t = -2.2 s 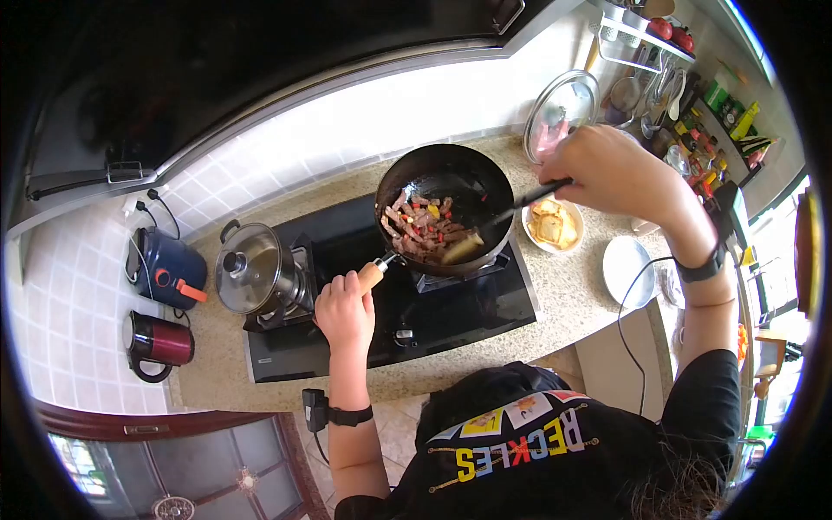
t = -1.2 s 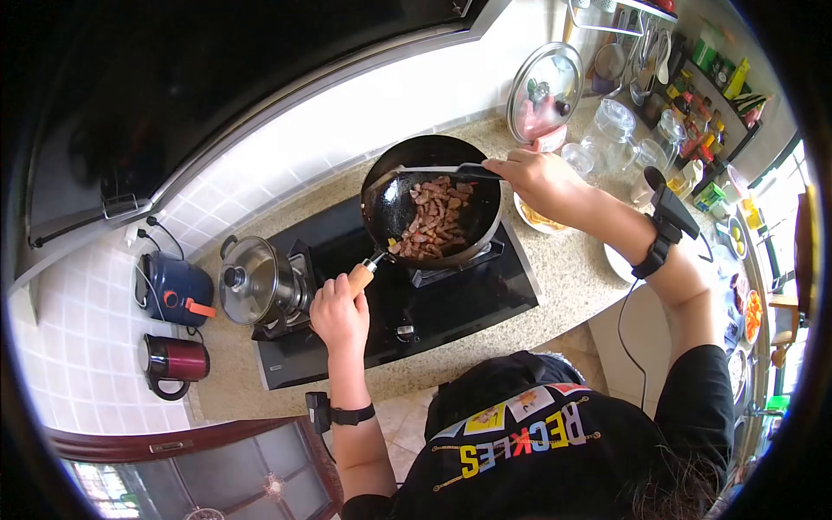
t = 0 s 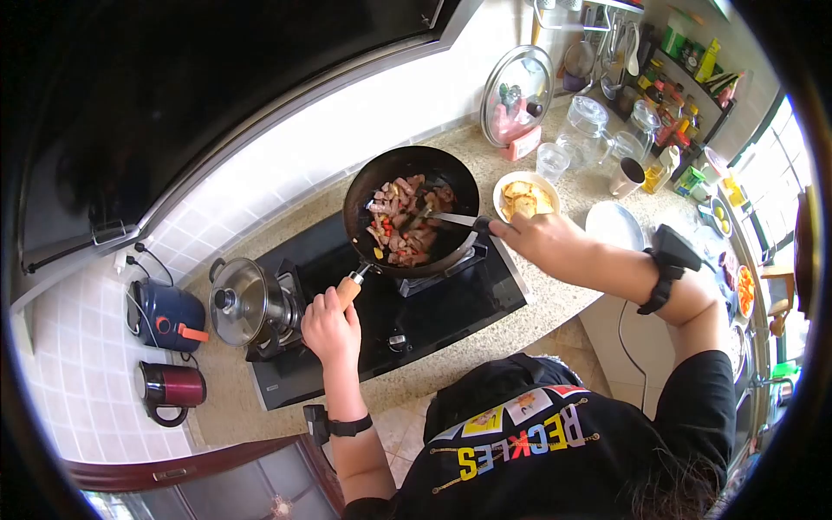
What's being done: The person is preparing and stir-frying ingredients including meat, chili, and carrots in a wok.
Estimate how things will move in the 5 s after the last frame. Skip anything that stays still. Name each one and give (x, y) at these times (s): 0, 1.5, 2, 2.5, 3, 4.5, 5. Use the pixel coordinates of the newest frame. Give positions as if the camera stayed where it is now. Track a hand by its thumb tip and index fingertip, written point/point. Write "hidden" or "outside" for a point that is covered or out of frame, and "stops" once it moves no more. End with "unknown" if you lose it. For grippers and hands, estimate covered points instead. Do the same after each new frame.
metal spatula with black handle: (455, 220) (470, 242) stops
left hand: (348, 304)/(334, 291) (371, 297)/(357, 278) (665, 221)/(668, 210) (670, 203)/(671, 196) (665, 199)/(665, 193) (660, 208)/(659, 202) (660, 208)/(659, 202)
right hand: (529, 242)/(492, 219) (651, 204)/(653, 188) (703, 134)/(707, 137) (697, 108)/(695, 108) (661, 77)/(667, 70) (676, 86)/(687, 88) (668, 107)/(670, 103)

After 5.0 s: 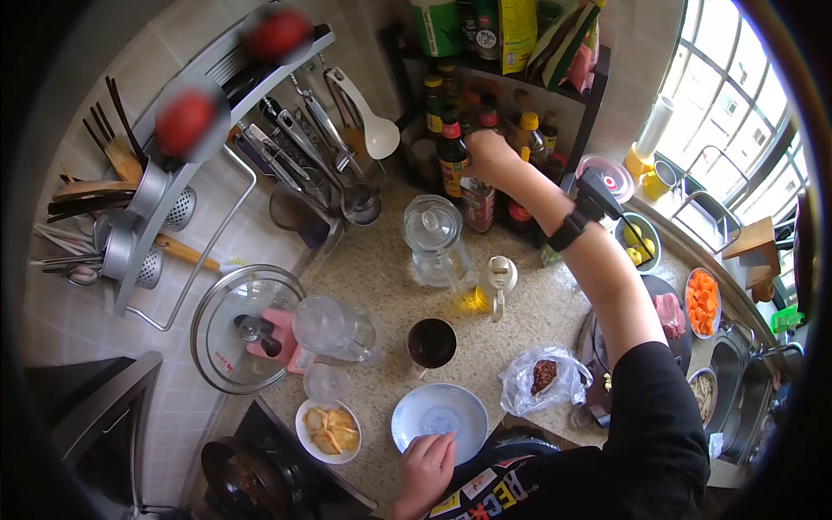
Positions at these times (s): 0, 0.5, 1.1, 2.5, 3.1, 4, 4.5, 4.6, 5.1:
metal spatula with black handle: (282, 510) (282, 510) (282, 510) (282, 510) (282, 510) (278, 509) (264, 480) (264, 485) (285, 516)
soy sauce bottle with yellow label and black flip cap: (489, 120) (489, 120) (490, 152) outside outside outside outside outside outside
clear bottle with red label and orange cap: (478, 198) (467, 213) (466, 210) (466, 210) hidden hidden hidden hidden hidden
left hand: (453, 442)/(452, 433) (451, 440)/(451, 432) (451, 441)/(450, 433) outside outside outside outside outside outside
right hand: (468, 171)/(472, 156) (451, 187)/(463, 170) (477, 109)/(480, 84) outside unknown

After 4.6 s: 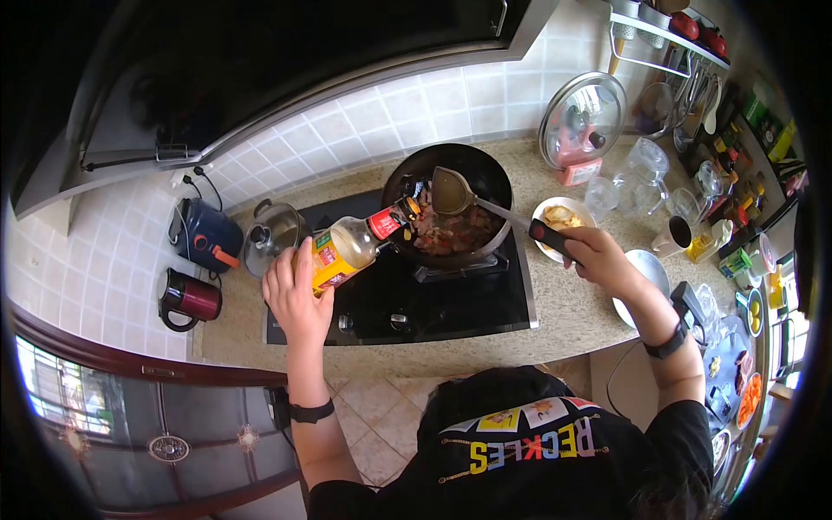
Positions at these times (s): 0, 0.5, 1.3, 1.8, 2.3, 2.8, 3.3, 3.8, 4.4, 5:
metal spatula with black handle: (501, 213) (499, 254) (503, 258) (506, 240) (523, 193) (471, 211) (482, 212) (468, 194) (462, 202) (488, 220)
soy sauce bottle with yellow label and black flip cap: (347, 248) (342, 224) (346, 223) (331, 220) (315, 261) (306, 299) (305, 293) (308, 294) stops
left hand: (325, 283)/(307, 237) (316, 253)/(315, 206) (320, 249)/(323, 204) (334, 252)/(305, 208) (348, 296)/(311, 254) (331, 320)/(289, 291) (332, 316)/(298, 283) stops
right hand: (568, 241)/(561, 246) (565, 283)/(549, 286) (564, 288)/(548, 291) (571, 273)/(556, 276) (596, 238)/(581, 229) (516, 244)/(488, 223) (519, 226)/(502, 215) (481, 195)/(508, 179) (489, 221)/(484, 215) (543, 225)/(511, 210)

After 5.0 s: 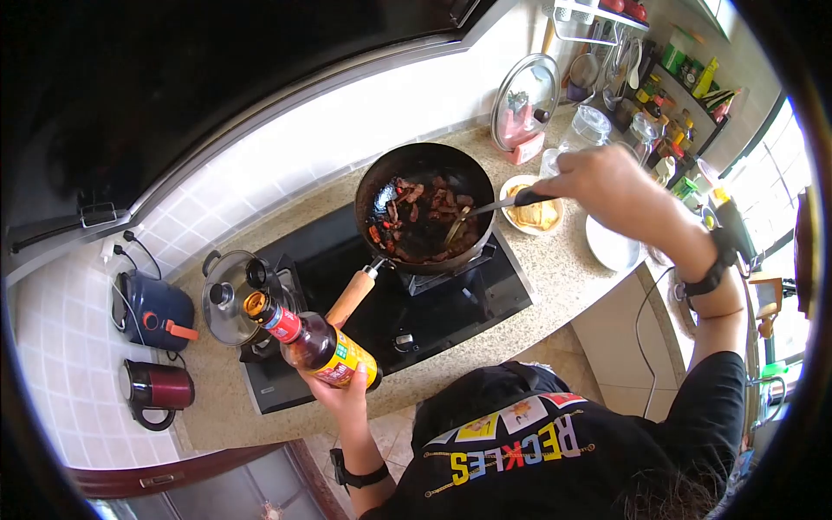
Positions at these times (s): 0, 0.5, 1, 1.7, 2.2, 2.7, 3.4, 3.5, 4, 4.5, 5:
metal spatula with black handle: (491, 207) (473, 162) (436, 202) (492, 175) (453, 208) (453, 179) (502, 213) (473, 210) (456, 188) (462, 236) (441, 204)
right hand: (577, 193)/(543, 186) (509, 140)/(515, 136) (491, 202)/(493, 192) (524, 142)/(537, 135) (507, 208)/(512, 195) (505, 195)/(502, 186) (572, 184)/(543, 179) (521, 209)/(514, 205) (484, 182)/(504, 164) (521, 225)/(519, 218) (512, 236)/(491, 209)

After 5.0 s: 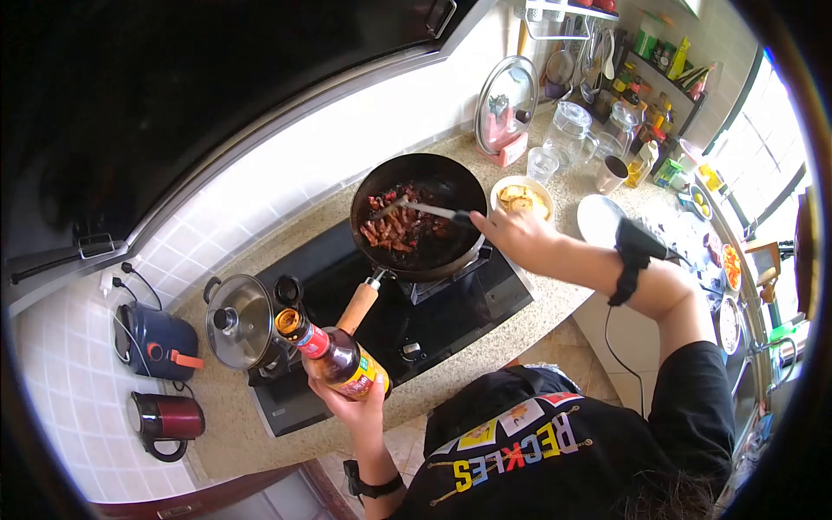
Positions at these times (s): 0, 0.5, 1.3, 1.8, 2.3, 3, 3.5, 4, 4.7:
metal spatula with black handle: (435, 211) (453, 233) (478, 248) stops
soy sauce bottle with yellow label and black flip cap: (341, 363) (360, 382) (646, 313) (689, 273) (715, 131) (654, 101) (647, 115) stops
left hand: (376, 374)/(313, 357) (407, 388)/(335, 379) (660, 338)/(646, 298) (693, 300)/(685, 260) (654, 234)/(653, 219) (651, 202)/(650, 195) (652, 201)/(651, 194) (661, 218)/(662, 211) (704, 289)/(707, 285)
right hand: (507, 234)/(484, 210) (511, 273)/(495, 238) (698, 275)/(701, 243) (733, 243)/(736, 217) (715, 103)/(720, 95) (657, 84)/(658, 78) (653, 102)/(657, 85) (701, 125)/(700, 124) (766, 299)/(764, 304)

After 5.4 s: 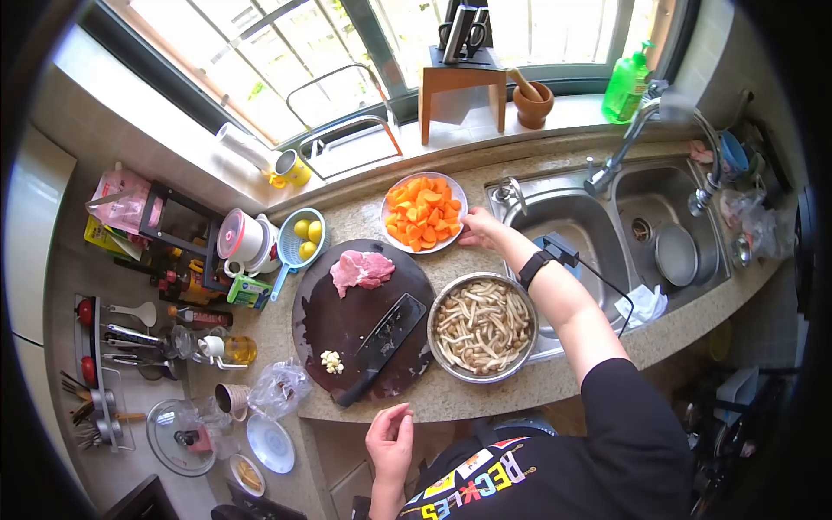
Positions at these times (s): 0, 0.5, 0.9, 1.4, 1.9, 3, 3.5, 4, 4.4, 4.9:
white and blue carrot plate: (424, 212) (425, 207) (416, 221) (340, 480) outside (217, 517) outside outside outside (380, 302)
left hand: (409, 415)/(406, 403) (417, 409)/(415, 399) (392, 441)/(389, 432) outside outside outside outside outside outside (328, 507)/(323, 498)
right hand: (457, 215)/(457, 213) (459, 214)/(457, 204) (468, 227)/(462, 217) (395, 467)/(383, 458) outside (198, 516)/(197, 509) outside/(184, 519) outside outside (434, 296)/(430, 286)

